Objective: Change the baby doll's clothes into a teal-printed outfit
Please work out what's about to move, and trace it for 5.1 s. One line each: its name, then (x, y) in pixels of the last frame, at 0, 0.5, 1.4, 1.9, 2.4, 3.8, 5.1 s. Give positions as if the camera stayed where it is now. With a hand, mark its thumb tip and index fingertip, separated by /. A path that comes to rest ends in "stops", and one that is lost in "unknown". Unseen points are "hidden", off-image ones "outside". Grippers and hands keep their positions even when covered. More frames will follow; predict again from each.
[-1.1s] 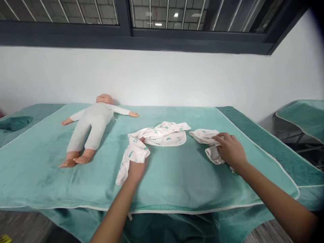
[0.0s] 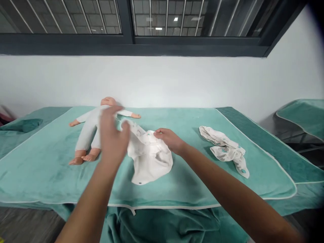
teal-printed white baby shirt: (149, 155) (148, 160) (153, 137) (158, 143) (158, 137) (156, 135) (173, 138)
left hand: (127, 125)/(126, 111) (149, 135)/(151, 132) unknown
right hand: (153, 133)/(155, 136) (155, 139)/(151, 136) (178, 121)/(173, 122) (181, 114)/(177, 117) (195, 121)/(189, 120) (165, 127)/(163, 122) (165, 140)/(162, 135)

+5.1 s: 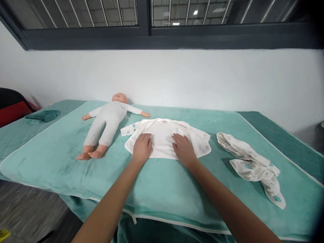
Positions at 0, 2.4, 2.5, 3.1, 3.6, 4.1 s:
baby doll: (111, 115) (163, 136) (163, 137) (166, 139) stops
teal-printed white baby shirt: (164, 139) (164, 139) (164, 139) (164, 139) (149, 144) (149, 144)
left hand: (148, 141)/(151, 137) (156, 129)/(154, 127) (156, 130)/(153, 128) (150, 133)/(150, 130) (135, 127)/(137, 126) (146, 124)/(147, 126)
right hand: (175, 144)/(172, 138) (163, 111)/(169, 110) (165, 112)/(171, 111) (137, 125)/(140, 124) (145, 124)/(148, 124) (148, 124)/(148, 121)

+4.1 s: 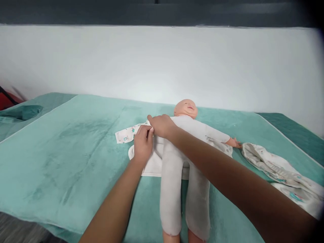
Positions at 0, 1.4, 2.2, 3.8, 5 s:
baby doll: (180, 150) (184, 158) (169, 140) (169, 148) (169, 148)
teal-printed white baby shirt: (153, 154) (170, 166) (176, 140) (185, 142) (168, 140)
left hand: (150, 128)/(151, 130) (202, 118)/(203, 126) (200, 132)/(202, 127) (168, 113)/(173, 116) (119, 131)/(120, 121)
right hand: (151, 128)/(151, 124) (189, 133)/(187, 125) (232, 125)/(232, 121) (194, 153)/(189, 148) (192, 132)/(194, 134)

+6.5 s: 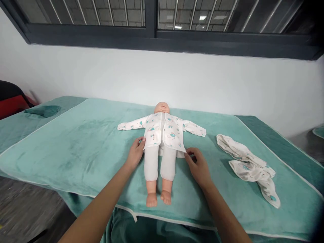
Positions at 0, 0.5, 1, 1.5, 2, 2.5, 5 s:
baby doll: (162, 136) (162, 136) (166, 125) stops
teal-printed white baby shirt: (163, 131) (162, 130) (167, 118) stops
teal-printed white baby pants: (251, 165) (251, 165) (251, 165) (242, 162) (169, 140) (154, 158) (168, 178)
left hand: (145, 137)/(147, 139) (151, 129)/(148, 127) (154, 120)/(153, 119) (157, 130)/(159, 125) (156, 117)/(157, 108) (156, 103)/(156, 110) (171, 162)/(172, 162)
right hand: (187, 154)/(186, 154) (175, 129)/(180, 132) (180, 124)/(178, 122) (226, 149)/(227, 152) (187, 131)/(203, 138) (166, 142)/(164, 136) (181, 164)/(181, 165)

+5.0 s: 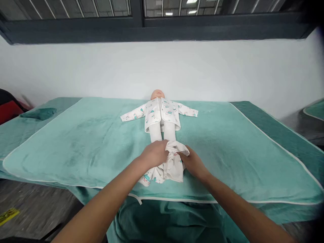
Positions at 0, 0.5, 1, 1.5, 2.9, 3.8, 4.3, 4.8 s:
teal-printed white baby pants: (167, 165) (171, 156) (168, 134) (163, 134) (163, 137) (163, 150) (161, 160) (162, 161)
left hand: (168, 149)/(169, 150) (176, 152)/(181, 140) (165, 121)/(168, 120) (164, 120)/(161, 121) (167, 124)/(168, 127) (159, 143)/(160, 143) (148, 155)/(148, 158) (150, 155)/(152, 160)

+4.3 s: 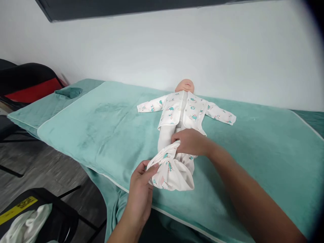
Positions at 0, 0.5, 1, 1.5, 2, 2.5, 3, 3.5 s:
teal-printed white baby pants: (173, 170) (174, 172) (176, 170) (171, 159) (170, 150) (172, 146) (172, 146) (174, 148)
left hand: (159, 163)/(158, 165) (161, 163)/(162, 167) (166, 177)/(163, 171) (154, 141)/(153, 139) (155, 135)/(152, 140) (158, 139)/(157, 145) (151, 127)/(154, 130) (176, 123)/(174, 117)
right hand: (174, 149)/(175, 147) (175, 150)/(175, 148) (179, 148)/(174, 149) (174, 148)/(173, 148) (176, 136)/(178, 140) (176, 137)/(176, 140) (178, 133)/(180, 135) (186, 121)/(187, 124)

